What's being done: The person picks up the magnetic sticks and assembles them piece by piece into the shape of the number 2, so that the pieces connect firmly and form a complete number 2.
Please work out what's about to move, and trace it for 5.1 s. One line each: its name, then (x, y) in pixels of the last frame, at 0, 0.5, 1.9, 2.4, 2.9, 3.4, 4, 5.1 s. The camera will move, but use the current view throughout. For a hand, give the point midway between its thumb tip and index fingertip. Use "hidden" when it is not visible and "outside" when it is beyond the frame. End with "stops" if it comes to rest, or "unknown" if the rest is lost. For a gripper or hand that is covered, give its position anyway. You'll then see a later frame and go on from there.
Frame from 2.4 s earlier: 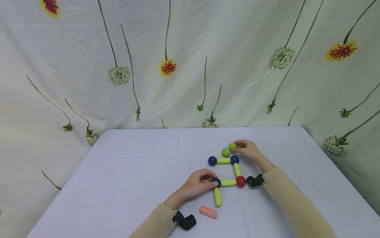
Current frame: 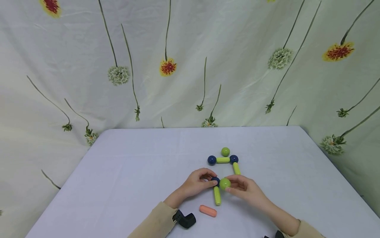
green magnetic ball: (225, 184) (224, 198) (223, 210) (222, 210) (222, 210) (220, 211) (220, 210) (217, 210)
right hand: (218, 183) (217, 196) (215, 209) (214, 209) (214, 209) (214, 209) (213, 207) (201, 211)

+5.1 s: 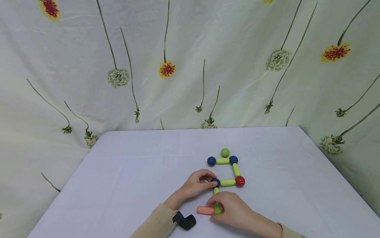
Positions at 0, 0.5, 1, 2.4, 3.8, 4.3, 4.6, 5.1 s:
salmon pink magnetic stick: (205, 211) (205, 210) (204, 211) (207, 206) (230, 208) (231, 211) stops
right hand: (201, 212) (201, 211) (198, 212) (200, 207) (224, 208) (225, 211) stops

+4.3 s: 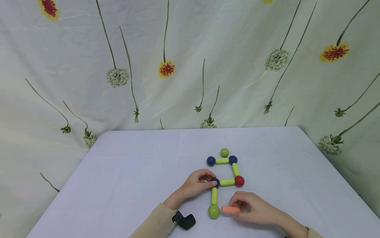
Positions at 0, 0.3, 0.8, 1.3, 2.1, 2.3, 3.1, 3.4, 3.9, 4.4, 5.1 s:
left hand: (208, 180) (208, 180) (208, 179) (208, 180) (208, 180) (208, 180) (208, 180) (208, 179) (207, 175) (208, 187) (214, 207)

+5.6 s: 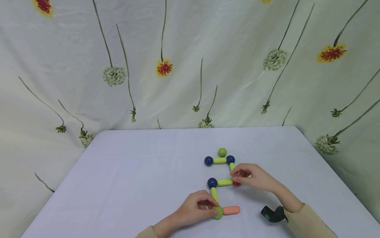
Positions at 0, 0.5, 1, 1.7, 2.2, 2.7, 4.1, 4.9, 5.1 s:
green magnetic ball: (222, 153) (222, 153) (222, 153) (223, 152) (223, 152) (226, 151) (241, 182) (245, 198) (246, 201)
right hand: (224, 177) (223, 152) (218, 148) (214, 151) (214, 150) (217, 150) (233, 180) (235, 196) (235, 200)

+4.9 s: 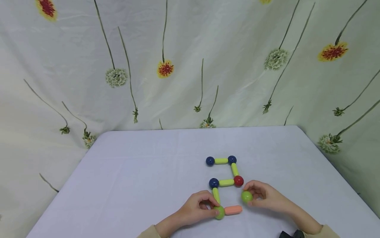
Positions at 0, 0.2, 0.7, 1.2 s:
green magnetic ball: (247, 197) (248, 200) (248, 205) (247, 208)
right hand: (237, 196) (237, 199) (238, 204) (238, 207)

